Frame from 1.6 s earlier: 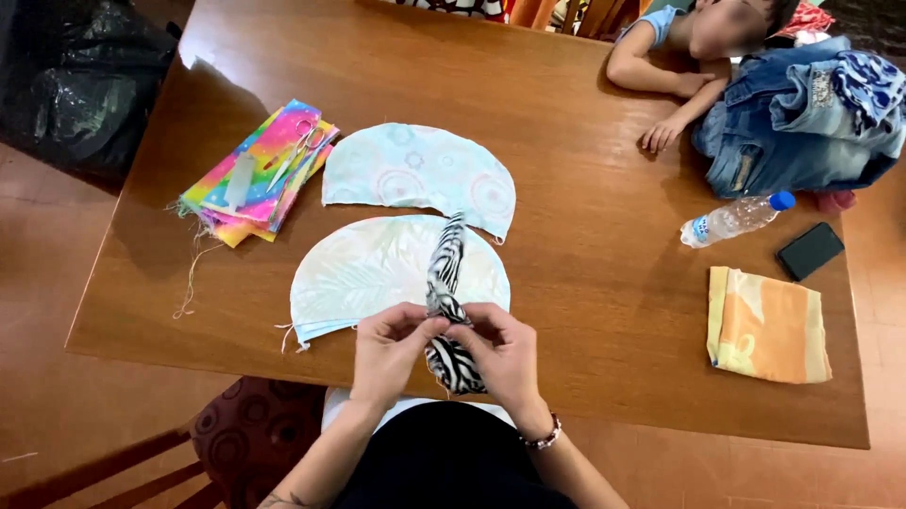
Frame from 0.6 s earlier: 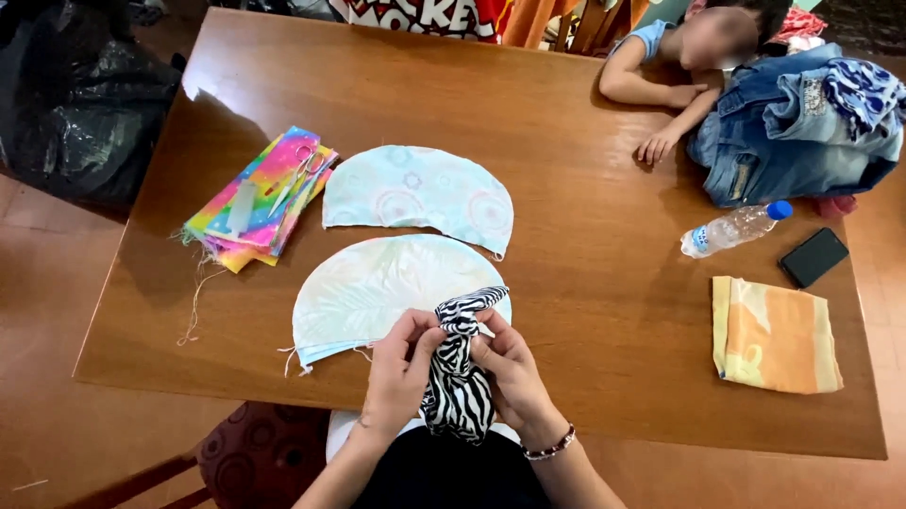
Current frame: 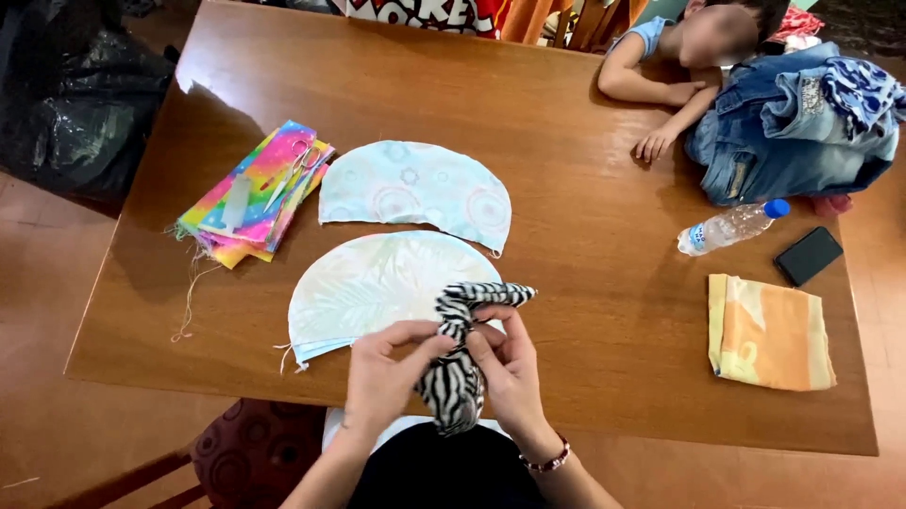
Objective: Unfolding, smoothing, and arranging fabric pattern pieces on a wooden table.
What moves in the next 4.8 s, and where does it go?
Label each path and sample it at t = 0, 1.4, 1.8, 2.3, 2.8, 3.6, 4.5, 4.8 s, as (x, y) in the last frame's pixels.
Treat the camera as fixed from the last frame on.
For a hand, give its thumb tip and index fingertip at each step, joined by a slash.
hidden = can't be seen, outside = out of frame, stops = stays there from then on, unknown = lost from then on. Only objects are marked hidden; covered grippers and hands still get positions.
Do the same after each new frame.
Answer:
zebra-print fabric piece: (456, 353) (463, 356) (473, 324) (473, 349) (480, 341) (447, 342) (461, 311) (461, 307)
left hand: (452, 342)/(445, 332) (432, 352)/(431, 354) (406, 336)/(409, 335) (455, 372)/(453, 346) (463, 361)/(464, 342) (401, 308)/(401, 308) (424, 331)/(406, 307) (436, 329)/(433, 324)
right hand: (472, 335)/(476, 321) (513, 284)/(529, 249) (556, 267)/(546, 295) (517, 291)/(508, 305) (512, 291)/(505, 296) (478, 315)/(483, 269) (516, 308)/(510, 324) (506, 322)/(505, 341)

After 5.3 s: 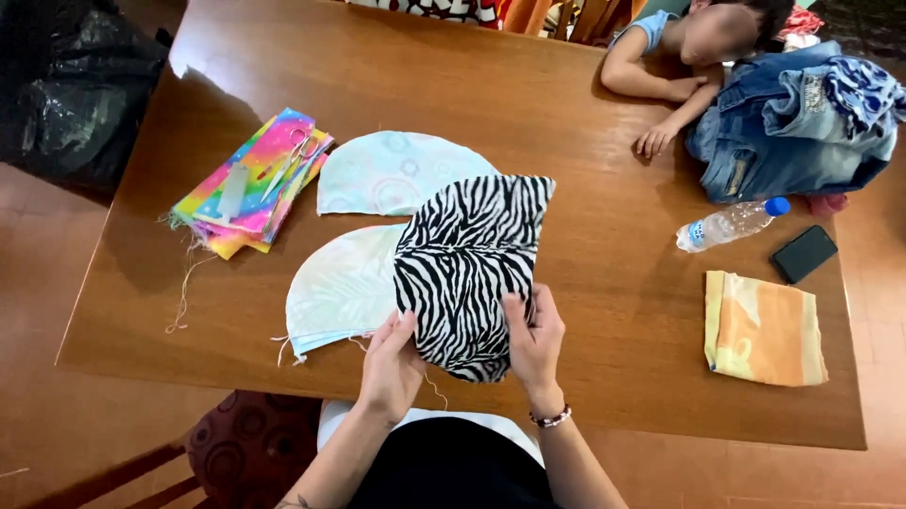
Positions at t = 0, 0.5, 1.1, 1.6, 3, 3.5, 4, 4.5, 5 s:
zebra-print fabric piece: (467, 276) (471, 288) (474, 292) (491, 285) (466, 319) (446, 308) (420, 338) (426, 332) (423, 350)
left hand: (411, 310)/(426, 297) (447, 334)/(452, 312) (446, 346)/(448, 344) (423, 320)/(425, 313) (412, 341)/(413, 356) (392, 323)/(401, 324) (390, 327)/(396, 328) (415, 355)/(413, 352) (401, 359)/(418, 340)
right hand: (510, 295)/(508, 299) (477, 325)/(474, 312) (480, 334)/(492, 299) (492, 314)/(515, 292) (514, 296)/(506, 292) (487, 313)/(480, 300) (472, 325)/(477, 305) (462, 351)/(445, 346) (449, 358)/(426, 343)

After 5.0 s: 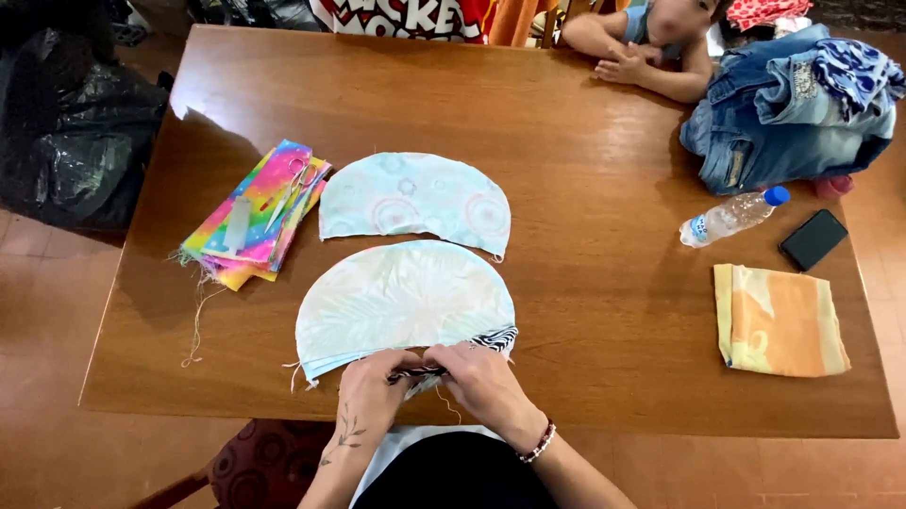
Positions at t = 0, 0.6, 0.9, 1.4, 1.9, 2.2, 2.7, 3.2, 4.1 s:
zebra-print fabric piece: (429, 369) (430, 363) (433, 357) (437, 362) (439, 366) (440, 357) (457, 354) (455, 368) (455, 359)
left hand: (408, 379)/(423, 359) (421, 368)/(422, 357) (410, 369)/(421, 355) (416, 378)/(422, 358) (422, 373)/(432, 364) (438, 365)/(439, 371) (438, 366)/(441, 353) (415, 368)/(419, 356) (432, 364)/(436, 348)
right hand: (455, 375)/(431, 362) (450, 362)/(442, 361) (466, 353)/(437, 346) (455, 365)/(443, 365) (456, 363)/(440, 357) (452, 364)/(443, 358) (462, 362)/(446, 357) (482, 333)/(472, 329) (487, 323)/(470, 317)

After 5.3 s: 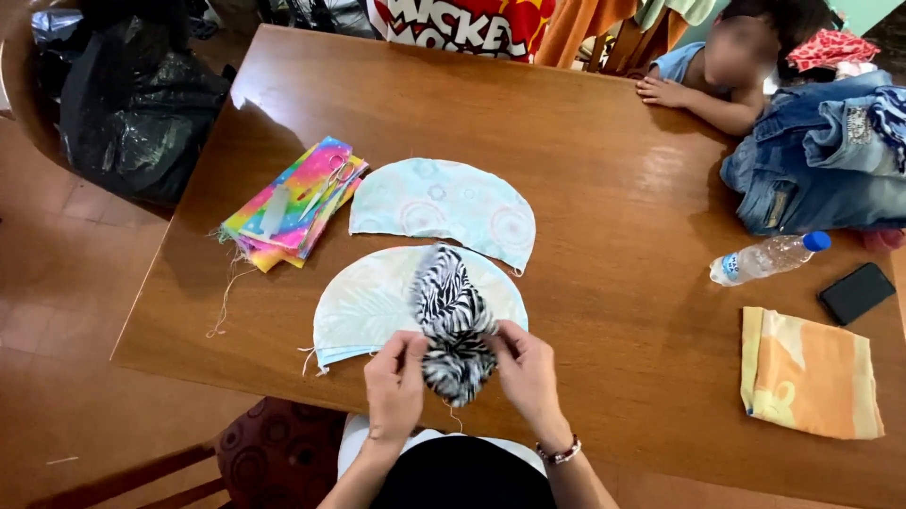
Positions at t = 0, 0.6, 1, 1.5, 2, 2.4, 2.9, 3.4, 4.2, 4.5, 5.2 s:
zebra-print fabric piece: (453, 325) (440, 319) (466, 348) (469, 351) (491, 315) (502, 305) (502, 338) (491, 330) (441, 383) (444, 398) (464, 379)
left hand: (422, 340)/(431, 350) (436, 358)/(442, 365) (421, 338)/(432, 350) (442, 330)/(434, 335) (460, 343)/(454, 326) (443, 335)/(447, 335) (459, 359)/(453, 364) (365, 329)/(365, 328) (410, 372)/(438, 374) (394, 365)/(414, 357) (437, 386)/(433, 359)
right hand: (486, 337)/(475, 334) (454, 360)/(460, 348) (464, 371)/(464, 341) (496, 340)/(469, 319) (474, 344)/(485, 317) (502, 336)/(499, 333) (502, 372)/(550, 319) (600, 333)/(577, 313) (451, 382)/(453, 370) (469, 375)/(480, 369) (498, 346)/(495, 339)

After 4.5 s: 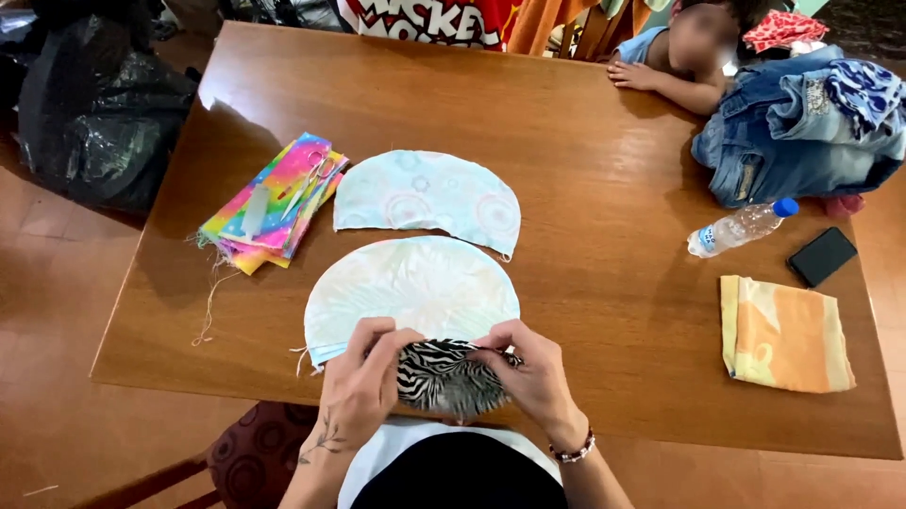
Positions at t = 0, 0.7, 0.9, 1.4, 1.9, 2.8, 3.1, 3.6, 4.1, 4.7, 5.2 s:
zebra-print fabric piece: (450, 376) (469, 355) (472, 350) (473, 338) (452, 308) (442, 338) (449, 344) (446, 400) (438, 399) (430, 399) (416, 413)
left hand: (399, 347)/(418, 338) (444, 364)/(438, 337) (433, 367)/(448, 338) (433, 359)/(465, 351) (432, 290)/(435, 257) (454, 299)/(449, 276) (447, 302)/(452, 283) (437, 379)/(454, 371) (441, 360)/(445, 341) (405, 417)/(443, 365) (374, 384)/(388, 393)
right hand: (472, 353)/(483, 347) (500, 321)/(496, 315) (508, 317)/(502, 314) (508, 299)/(496, 300) (457, 313)/(502, 272) (448, 322)/(465, 324) (467, 321)/(493, 330) (479, 371)/(475, 363) (476, 351)/(476, 349) (483, 360)/(479, 360) (460, 381)/(465, 401)

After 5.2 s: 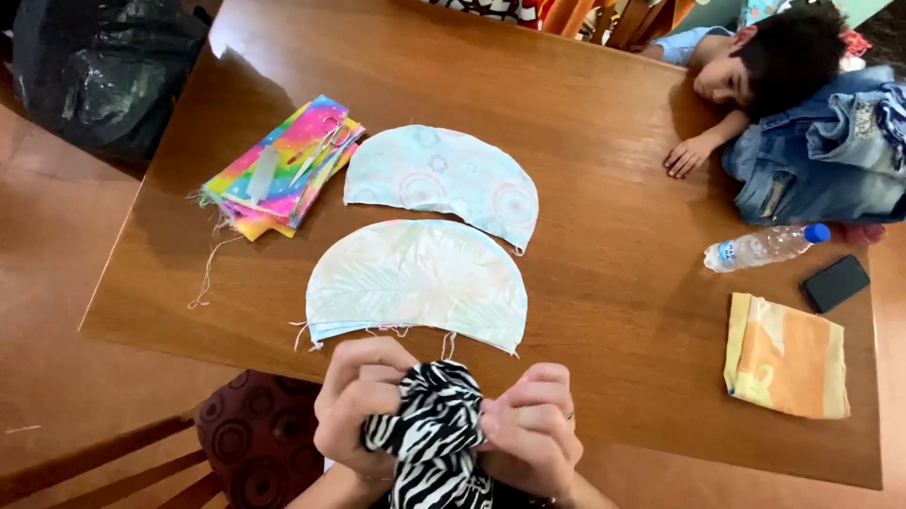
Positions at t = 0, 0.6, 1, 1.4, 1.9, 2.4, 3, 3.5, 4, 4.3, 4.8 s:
zebra-print fabric piece: (436, 431) (439, 424) (443, 389) (434, 398) (425, 398) (405, 406) (407, 400) (398, 396) (409, 416) (406, 404) (408, 399)
left hand: (396, 400)/(407, 406) (417, 402)/(429, 395) (437, 341)/(449, 336) (420, 345)/(407, 372) (423, 343)/(425, 346) (389, 337)/(381, 382) (389, 334)/(377, 383) (395, 320)/(412, 310) (419, 382)/(427, 347) (407, 349)/(422, 338) (404, 340)/(379, 385)
right hand: (482, 398)/(488, 423) (489, 396)/(484, 396) (496, 375)/(497, 369) (478, 382)/(475, 375) (467, 398)/(471, 386) (439, 408)/(445, 400) (435, 406)/(443, 397) (420, 408)/(426, 399) (432, 422)/(454, 380) (414, 444)/(430, 400) (432, 415)/(435, 406)

